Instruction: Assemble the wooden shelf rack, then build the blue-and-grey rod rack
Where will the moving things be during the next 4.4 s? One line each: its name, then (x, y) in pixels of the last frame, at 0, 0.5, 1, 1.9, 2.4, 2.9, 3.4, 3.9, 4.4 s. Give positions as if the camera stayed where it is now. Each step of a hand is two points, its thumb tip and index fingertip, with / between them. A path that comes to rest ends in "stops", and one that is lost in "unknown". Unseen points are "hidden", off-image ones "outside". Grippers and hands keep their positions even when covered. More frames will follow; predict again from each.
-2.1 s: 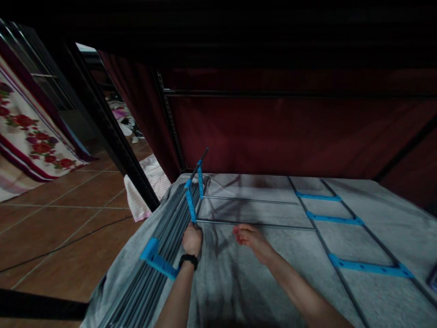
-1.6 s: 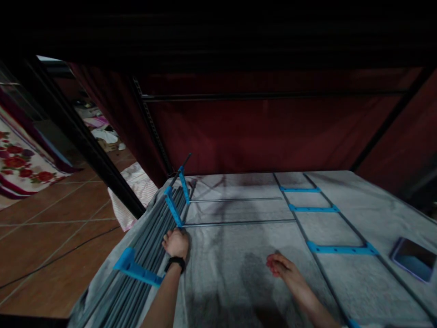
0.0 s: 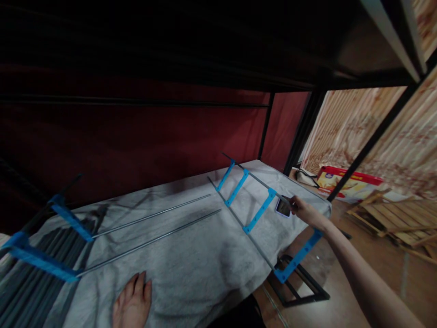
grey rack side frame with blue connectors: (238, 188) (231, 194) (223, 195) (226, 195) (230, 190) stops
left hand: (142, 294)/(148, 281) (159, 273)/(160, 260) (222, 243)/(226, 229) unknown
right hand: (289, 208)/(289, 207) (283, 227)/(280, 218) (265, 238)/(263, 229) (233, 247)/(236, 228) (221, 202)/(224, 197) (224, 203)/(224, 200) stops

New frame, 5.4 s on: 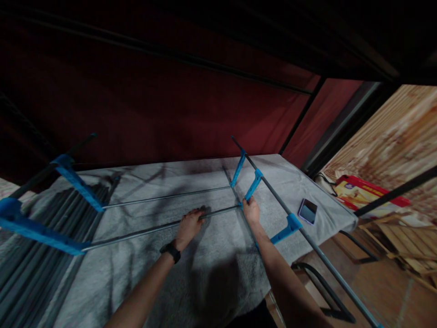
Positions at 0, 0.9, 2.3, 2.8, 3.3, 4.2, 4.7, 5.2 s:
grey metal cross rod: (168, 225) (172, 228) (172, 228) (172, 228) (172, 228) (170, 231) (175, 232) (175, 234)
left hand: (202, 218)/(205, 213) (188, 195)/(193, 192) (188, 197)/(192, 194) (188, 197)/(193, 194) (187, 197)/(194, 193) (165, 236)/(172, 231) (168, 241)/(174, 232) (170, 240)/(176, 234)

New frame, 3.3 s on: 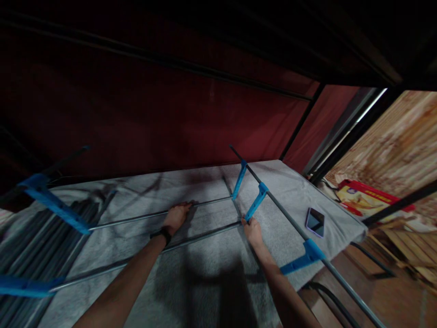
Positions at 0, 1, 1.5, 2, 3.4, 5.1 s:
grey rack side frame with blue connectors: (20, 286) (20, 286) (20, 286) (20, 286) (20, 286) (3, 297)
grey metal cross rod: (167, 250) (167, 253) (172, 255) (173, 258) stops
grey metal cross rod: (164, 212) (169, 219) (169, 219) (169, 219) (171, 218) (182, 214)
left hand: (187, 211)/(194, 206) (161, 259)/(169, 252) (165, 265)/(172, 253) (167, 264)/(174, 255) (156, 225)/(162, 220) (77, 281)/(77, 284)
right hand: (244, 220)/(243, 222) (253, 225)/(247, 220) (256, 224)/(250, 219) (252, 223)/(249, 217) (235, 202)/(236, 195) unknown

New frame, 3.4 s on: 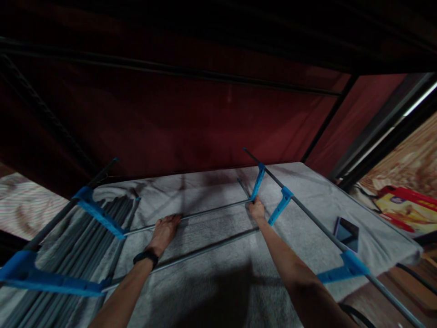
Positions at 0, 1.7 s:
grey rack side frame with blue connectors: (59, 282) (75, 266)
grey metal cross rod: (190, 217) (200, 214)
left hand: (177, 223)/(182, 218) (115, 265)/(115, 268)

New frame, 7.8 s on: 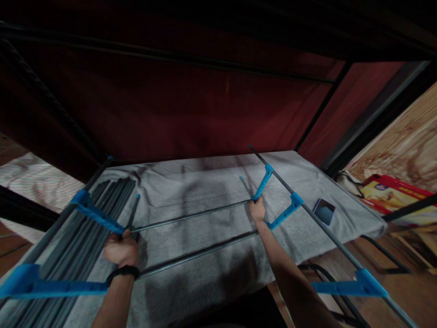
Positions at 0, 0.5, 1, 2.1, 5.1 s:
grey rack side frame with blue connectors: (61, 287) (70, 280) (69, 284) (73, 277) (53, 305)
left hand: (129, 231)/(124, 239) (130, 231)/(125, 233) (150, 278)/(151, 269) (114, 291)/(93, 287) (222, 199)/(213, 204)
right hand: (253, 202)/(256, 198) (255, 210)/(256, 201) (279, 241)/(284, 232) unknown

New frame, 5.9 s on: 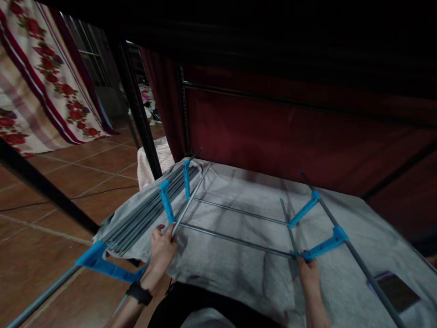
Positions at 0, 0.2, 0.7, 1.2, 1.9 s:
grey rack side frame with blue connectors: (167, 205) (167, 203) (159, 208) (160, 213) (172, 204)
grey rack side frame with blue connectors: (324, 247) (323, 247) (328, 257) (324, 259) (329, 253)
grey metal rod: (184, 210) (182, 205) (179, 207) (184, 213) (245, 232)
left hand: (173, 234)/(174, 226) (172, 231)/(175, 221) (169, 236)/(173, 227) (178, 243)/(178, 236) (233, 239)/(236, 234)
right hand: (300, 255)/(303, 255) (301, 253)/(301, 256) (303, 259)/(303, 261) (306, 278)/(314, 274) (291, 214)/(289, 212)

